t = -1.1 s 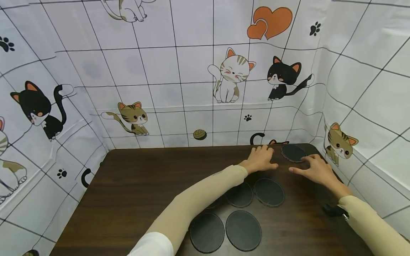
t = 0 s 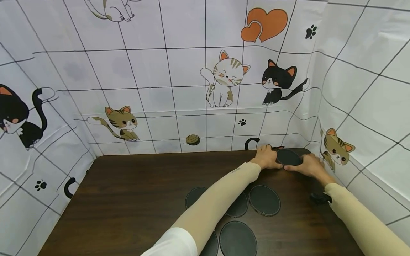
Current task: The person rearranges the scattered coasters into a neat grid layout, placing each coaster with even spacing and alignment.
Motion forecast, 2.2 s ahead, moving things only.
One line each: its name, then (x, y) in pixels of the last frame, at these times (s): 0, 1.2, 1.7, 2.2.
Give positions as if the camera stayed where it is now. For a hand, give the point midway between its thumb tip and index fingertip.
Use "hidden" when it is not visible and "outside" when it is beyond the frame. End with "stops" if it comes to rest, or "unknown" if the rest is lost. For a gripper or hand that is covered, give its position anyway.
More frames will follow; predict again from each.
round black coaster: (289, 157) (284, 164) (279, 189) (279, 226)
left hand: (280, 163) (274, 167) (269, 193) (264, 228)
right hand: (295, 163) (290, 168) (288, 195) (288, 231)

